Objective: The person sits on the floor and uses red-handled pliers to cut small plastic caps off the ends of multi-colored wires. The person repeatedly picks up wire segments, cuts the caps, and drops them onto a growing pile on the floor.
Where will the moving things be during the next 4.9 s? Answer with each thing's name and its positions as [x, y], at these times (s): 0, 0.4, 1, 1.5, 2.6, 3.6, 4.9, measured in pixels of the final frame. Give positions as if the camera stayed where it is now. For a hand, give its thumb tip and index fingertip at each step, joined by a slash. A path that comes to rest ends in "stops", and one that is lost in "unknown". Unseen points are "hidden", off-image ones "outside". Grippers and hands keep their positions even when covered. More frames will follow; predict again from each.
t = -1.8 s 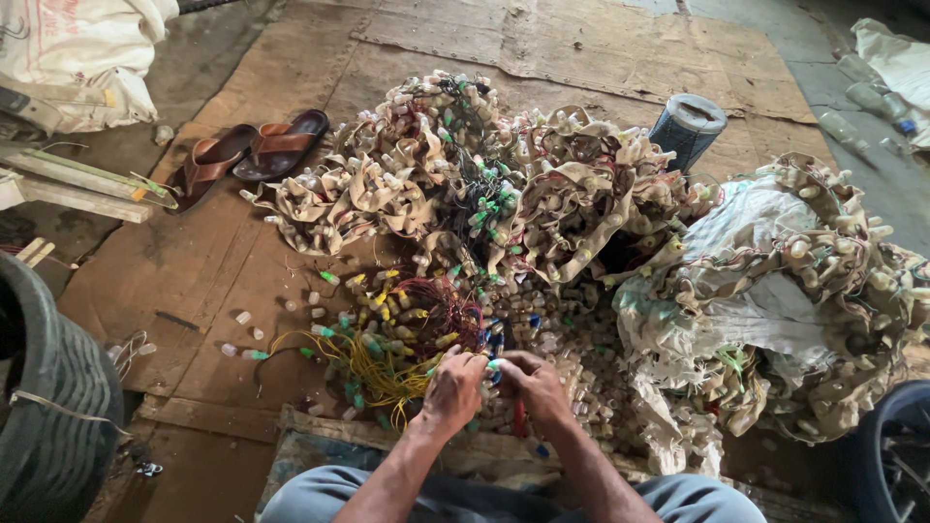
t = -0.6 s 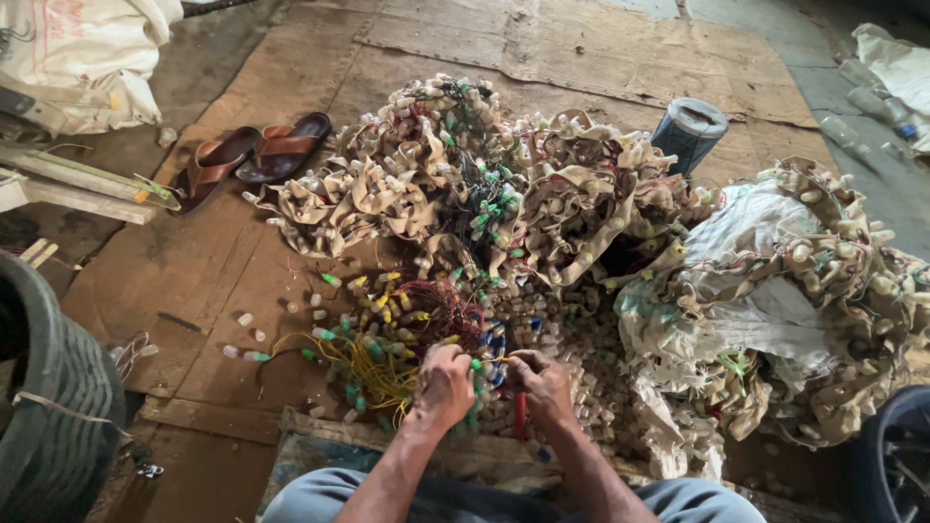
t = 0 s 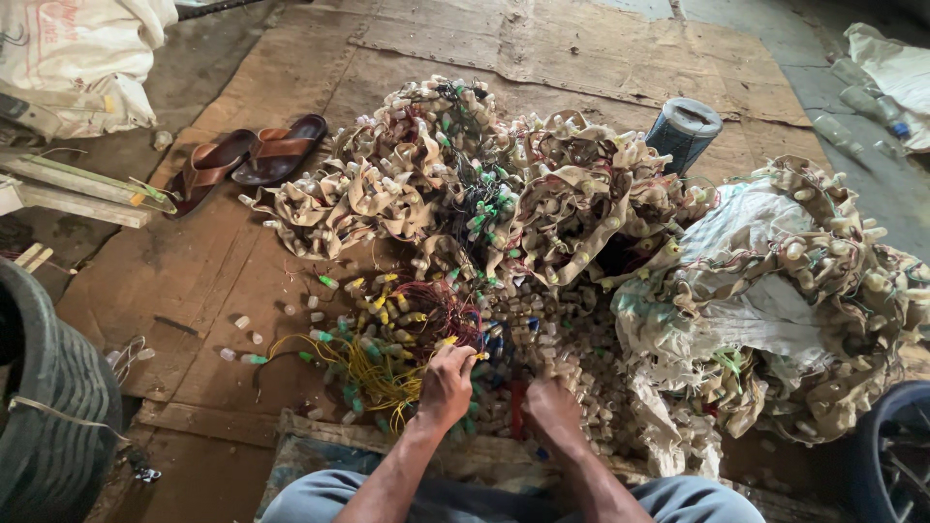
red-handled pliers: [519, 389] [521, 377] [494, 393] [494, 391] hidden [514, 386] [514, 386]
left hand: [471, 358]/[472, 353] [466, 352]/[465, 349] [448, 339]/[447, 340] [453, 342]/[452, 340] [460, 350]/[455, 339] [475, 386]/[479, 372] [477, 372]/[480, 356]
right hand: [524, 396]/[532, 391] [520, 398]/[519, 394] [515, 430]/[495, 411] [513, 423]/[503, 408] [510, 381]/[501, 354] [492, 355]/[507, 382] [496, 363]/[488, 359]

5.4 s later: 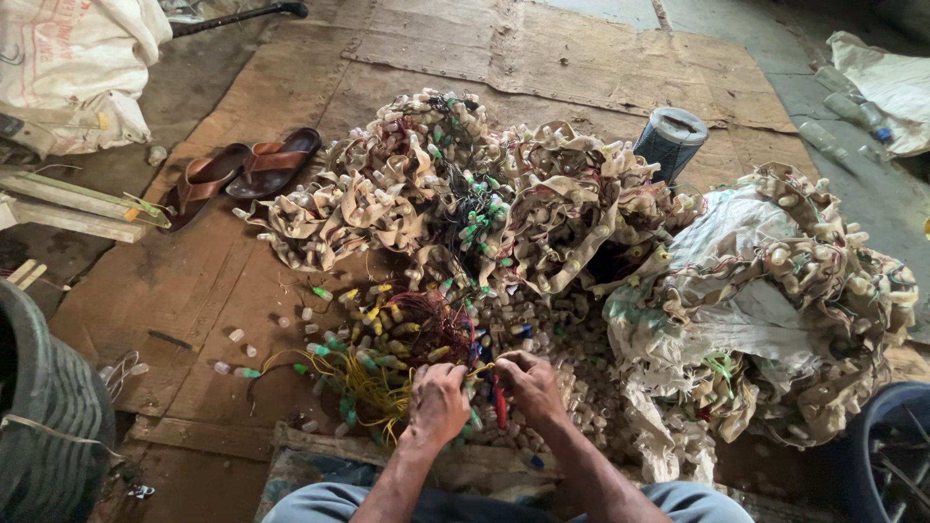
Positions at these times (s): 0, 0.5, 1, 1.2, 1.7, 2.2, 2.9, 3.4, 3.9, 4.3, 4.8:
red-handled pliers: [498, 392] [498, 392] [499, 384] [505, 376] [496, 399] [495, 400] [489, 403] [493, 386] [517, 380] [518, 390] hidden
left hand: [465, 387]/[465, 367] [466, 366]/[466, 362] [463, 364]/[464, 361] [464, 363]/[464, 361] [440, 350]/[445, 364] [441, 358]/[443, 370] [434, 355]/[440, 371] [440, 353]/[440, 370] [455, 366]/[454, 354] [470, 417]/[465, 404] [466, 391]/[478, 377]
right hand: [501, 362]/[495, 364] [509, 404]/[517, 379] [508, 383]/[510, 394] [508, 372]/[504, 387] [516, 430]/[497, 413] [517, 425]/[510, 416] [509, 427]/[503, 418] [487, 401]/[483, 411] [517, 391]/[513, 397] [514, 385]/[530, 384] [496, 367]/[487, 385]

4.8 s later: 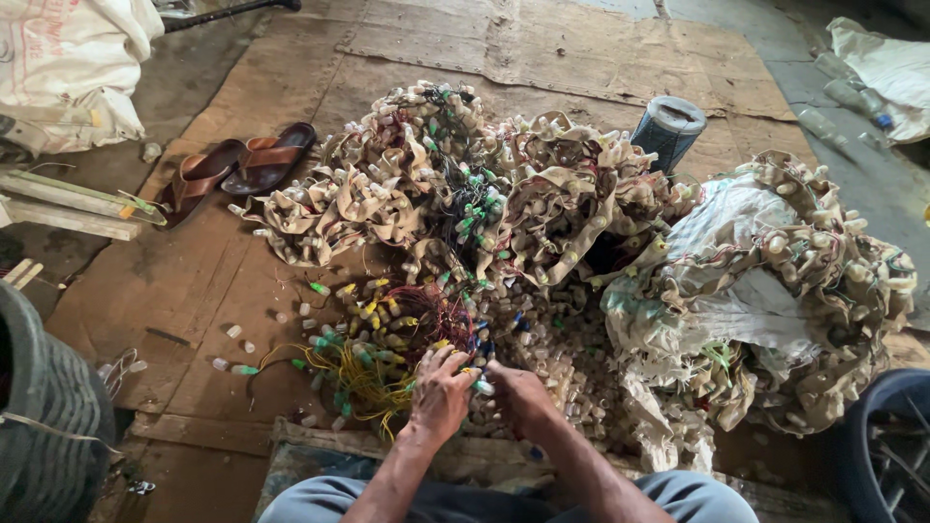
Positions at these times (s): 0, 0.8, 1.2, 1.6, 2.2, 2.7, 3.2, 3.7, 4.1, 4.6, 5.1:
red-handled pliers: hidden hidden [508, 407] [508, 407] [508, 407] [508, 407] [508, 407] [508, 407] [508, 407] [510, 377] [486, 396]
left hand: [465, 386]/[476, 372] [464, 388]/[472, 378] [467, 391]/[475, 368] [464, 387]/[472, 377] [464, 383]/[469, 379] [463, 381]/[464, 383] [461, 380]/[463, 347] [468, 375]/[475, 366] [467, 365]/[463, 365] [466, 362]/[461, 363] [436, 341]/[437, 346]
right hand: [494, 362]/[485, 380] [492, 363]/[491, 378] [491, 366]/[488, 368] [496, 366]/[493, 362] [502, 367]/[499, 357] [514, 364]/[512, 340] [500, 359]/[495, 363] [491, 364]/[486, 369] [520, 388]/[533, 363] [509, 388]/[510, 397] [508, 423]/[497, 411]

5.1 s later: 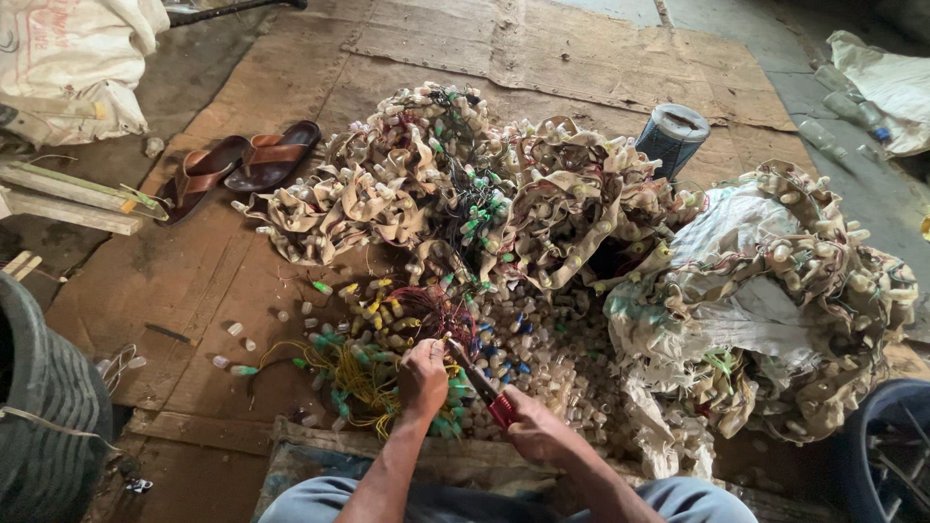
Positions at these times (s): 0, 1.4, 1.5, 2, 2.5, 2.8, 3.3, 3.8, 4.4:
red-handled pliers: [493, 398] [525, 377] [523, 376] [564, 415] stops
left hand: [438, 342]/[438, 346] [461, 358]/[455, 336] [464, 381]/[467, 368] [455, 384]/[464, 375] [470, 395]/[470, 387] [473, 399]/[474, 376] [462, 385]/[467, 374] [466, 381]/[463, 382] [469, 384]/[466, 377]
right hand: [508, 424]/[497, 413] [512, 379]/[509, 383] [511, 387]/[505, 393] [485, 379]/[487, 369] [483, 366]/[482, 396] [489, 368]/[481, 386] [484, 379]/[481, 363] [483, 374]/[477, 370] [513, 365]/[511, 335]

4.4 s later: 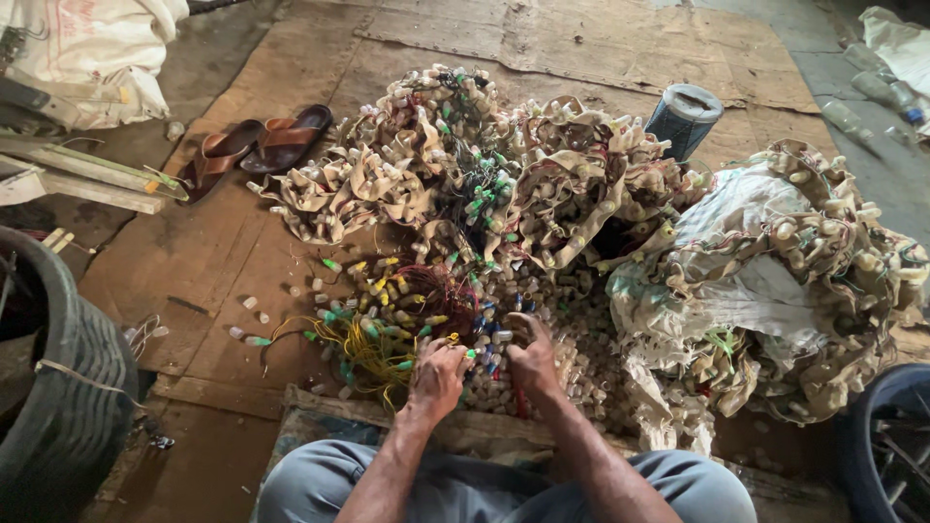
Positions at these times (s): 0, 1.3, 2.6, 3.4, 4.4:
red-handled pliers: [520, 392] [516, 363] [480, 377] [514, 368] [503, 387]
left hand: [468, 360]/[464, 353] [462, 351]/[459, 345] [449, 335]/[449, 335] [450, 328]/[447, 323] [472, 359]/[473, 345]
right hand: [510, 342]/[509, 314] [530, 374]/[526, 359] [499, 408]/[494, 387] [508, 369]/[507, 373] [490, 349]/[483, 364]

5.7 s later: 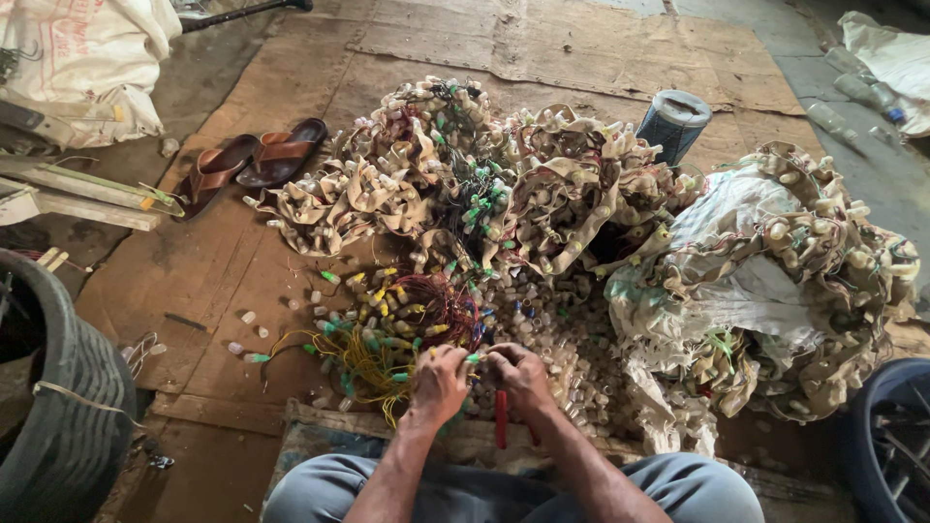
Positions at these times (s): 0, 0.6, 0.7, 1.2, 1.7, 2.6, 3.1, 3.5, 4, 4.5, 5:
red-handled pliers: [504, 400] [504, 400] [504, 400] [502, 379] [500, 368] [481, 383] [478, 379] [530, 357] [524, 367] [539, 383] [539, 383]
left hand: [467, 363]/[464, 358] [462, 349]/[457, 341] [460, 346]/[455, 337] [454, 345]/[453, 337] [448, 337]/[448, 333] [444, 339]/[440, 332] [443, 335]/[440, 328] [453, 336]/[445, 321] [442, 394]/[444, 393] [456, 371]/[453, 362] [462, 376]/[462, 372]
right hand: [492, 352]/[484, 350] [513, 382]/[525, 380] [526, 388]/[530, 392] [515, 381]/[525, 386] [509, 399]/[500, 381] [492, 417]/[489, 401] [467, 393]/[476, 403] [514, 353]/[525, 372] [520, 378]/[519, 382] [475, 369]/[470, 369] [483, 357]/[481, 382]

